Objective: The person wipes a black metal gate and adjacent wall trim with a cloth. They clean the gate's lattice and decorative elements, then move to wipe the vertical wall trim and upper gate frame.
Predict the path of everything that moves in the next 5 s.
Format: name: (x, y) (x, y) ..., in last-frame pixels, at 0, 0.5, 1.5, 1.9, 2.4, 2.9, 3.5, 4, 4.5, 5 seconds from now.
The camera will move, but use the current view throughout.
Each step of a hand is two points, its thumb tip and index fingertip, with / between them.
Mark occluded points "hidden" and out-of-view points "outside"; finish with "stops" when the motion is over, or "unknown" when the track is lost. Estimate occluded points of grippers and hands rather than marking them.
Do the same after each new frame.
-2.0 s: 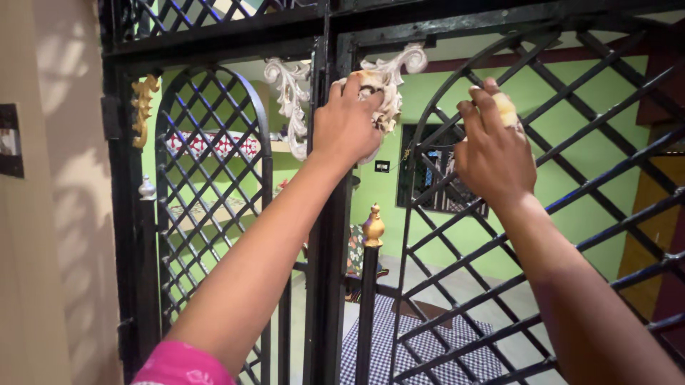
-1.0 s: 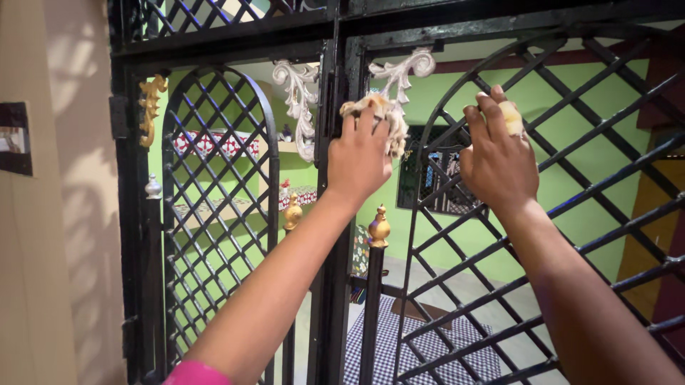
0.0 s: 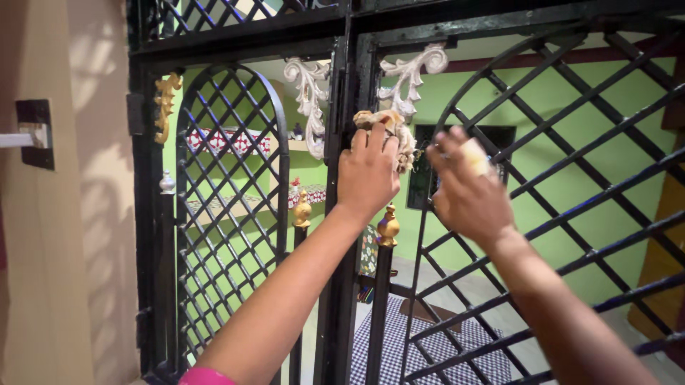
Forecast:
crumpled beige patterned cloth: (390, 136) (396, 129) (398, 168) (405, 174) (401, 174) (404, 150) (395, 155) (480, 86) (472, 94) (457, 104)
left hand: (390, 167)/(391, 148) (388, 152)/(390, 118) (388, 192)/(395, 153) (394, 194)/(402, 159) (392, 199)/(402, 159) (406, 182)/(403, 144) (395, 180)/(389, 154) (475, 111)/(462, 63) (466, 117)/(452, 93) (455, 127)/(436, 111)
right hand: (444, 186)/(434, 148) (441, 195)/(425, 155) (443, 196)/(430, 159) (445, 200)/(432, 162) (444, 200)/(432, 162) (445, 192)/(432, 156) (437, 192)/(437, 141) (442, 186)/(467, 138) (449, 188)/(466, 140) (460, 188)/(474, 133)

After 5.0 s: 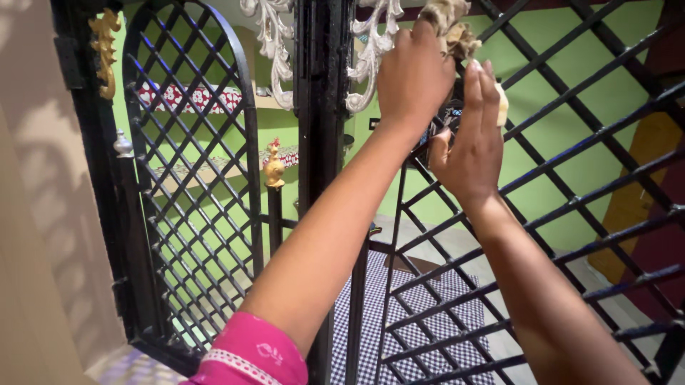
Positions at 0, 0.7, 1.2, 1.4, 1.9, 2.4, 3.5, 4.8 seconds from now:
crumpled beige patterned cloth: (449, 30) (402, 87) (400, 104) (393, 118) (392, 161) (390, 218) (385, 223) (365, 259)
left hand: (445, 59)/(424, 38) (399, 115)/(383, 93) (402, 140)/(374, 103) (392, 157)/(365, 118) (391, 184)/(372, 163) (385, 235)/(368, 205) (377, 239)/(359, 226) (356, 273)/(355, 260)
right hand: (449, 132)/(475, 66) (423, 221)/(421, 172) (425, 238)/(425, 185) (422, 240)/(423, 187) (425, 224)/(430, 175) (431, 227)/(419, 193) (405, 238)/(411, 219) (421, 243)/(416, 212)

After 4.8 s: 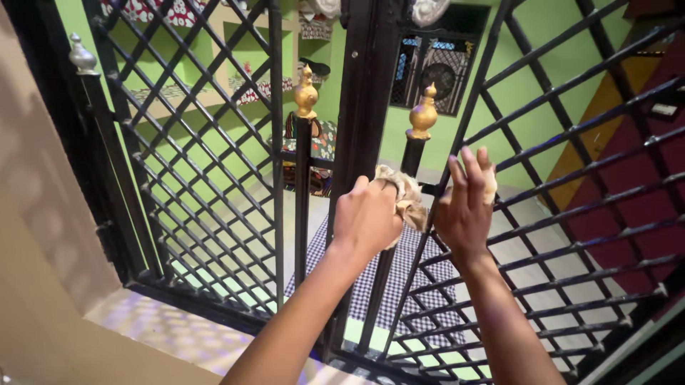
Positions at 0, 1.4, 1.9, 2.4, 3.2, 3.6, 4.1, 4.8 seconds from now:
crumpled beige patterned cloth: (400, 197) (405, 204) (406, 203) (429, 123) (438, 170) (578, 95) (488, 130) (588, 94)
left hand: (392, 208)/(391, 197) (414, 220)/(410, 200) (414, 223)/(415, 191) (436, 159)/(422, 108) (445, 196)/(434, 155) (558, 120)/(583, 76) (489, 152)/(501, 132) (578, 113)/(616, 69)
right hand: (452, 185)/(451, 157) (421, 199)/(444, 168) (427, 201)/(448, 171) (433, 205)/(443, 180) (464, 193)/(491, 163) (553, 202)/(574, 169) (556, 208)/(582, 170) (556, 208)/(584, 177)

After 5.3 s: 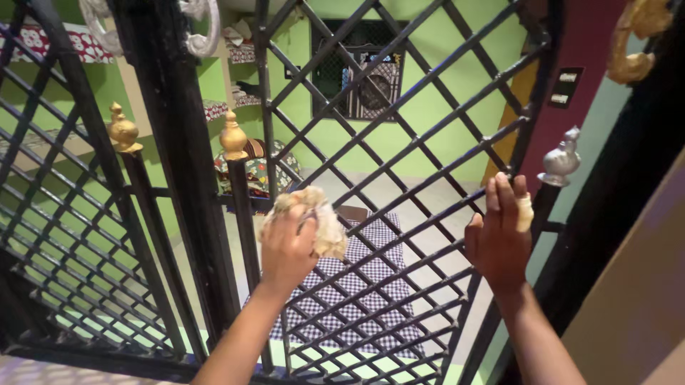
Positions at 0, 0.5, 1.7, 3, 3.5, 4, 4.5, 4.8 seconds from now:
crumpled beige patterned cloth: (308, 222) (445, 139) (482, 183) (501, 186) (478, 183) (465, 161) (501, 174) (531, 190)
left hand: (323, 229)/(317, 213) (466, 158)/(471, 135) (500, 201)/(502, 183) (511, 192)/(515, 180) (489, 190)/(494, 173) (483, 166)/(482, 143) (521, 181)/(526, 161) (557, 205)/(550, 177)
right hand: (479, 212)/(492, 180) (481, 216)/(491, 186) (495, 237)/(517, 204) (523, 219)/(538, 194) (508, 215)/(520, 197) (495, 191)/(504, 179) (563, 236)/(576, 192) (591, 262)/(616, 208)

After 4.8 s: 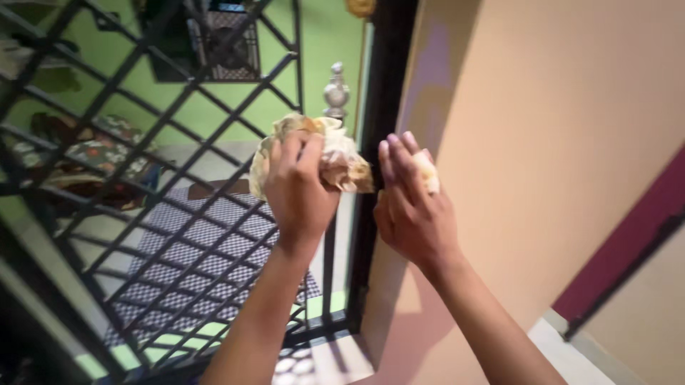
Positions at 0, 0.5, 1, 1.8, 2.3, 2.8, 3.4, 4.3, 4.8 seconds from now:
crumpled beige patterned cloth: (312, 155) (298, 191) (276, 202) (276, 201) (294, 187) (302, 137) (318, 119) (367, 29) outside
left hand: (339, 159)/(322, 136) (340, 209)/(327, 186) (306, 213)/(308, 194) (313, 225)/(317, 198) (326, 214)/(335, 194) (332, 157)/(342, 145) (349, 139)/(355, 126) (391, 43)/(385, 29) outside
right hand: (387, 194)/(386, 145) (360, 218)/(367, 156) (360, 226)/(362, 159) (353, 226)/(351, 154) (361, 214)/(365, 142) (355, 152)/(356, 101) (370, 149)/(368, 103) (365, 134)/(338, 93) (387, 91)/(373, 33)

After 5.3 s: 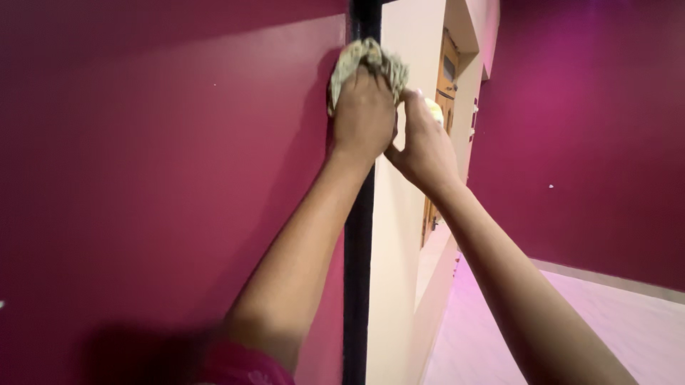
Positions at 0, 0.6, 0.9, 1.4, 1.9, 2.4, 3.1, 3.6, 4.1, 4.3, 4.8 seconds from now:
crumpled beige patterned cloth: (368, 73) (368, 87) (355, 77) (355, 110) (338, 69) (336, 108) (348, 140) (358, 142) (348, 137) (346, 132) (354, 168)
left hand: (385, 100)/(373, 84) (387, 96)/(367, 64) (388, 86)/(377, 78) (391, 117)/(384, 111) (362, 94)/(361, 39) (356, 132)/(353, 95) (363, 146)/(359, 115) (372, 142)/(372, 117) (365, 139)/(361, 114) (360, 137)/(358, 108) (377, 177)/(377, 152)
right hand: (384, 145)/(404, 94) (402, 132)/(408, 90) (420, 109)/(417, 54) (410, 120)/(412, 65) (357, 131)/(381, 54) (363, 154)/(365, 102) (375, 180)/(368, 122) (378, 178)/(381, 125) (372, 183)/(370, 118) (365, 176)/(367, 113) (364, 230)/(376, 168)

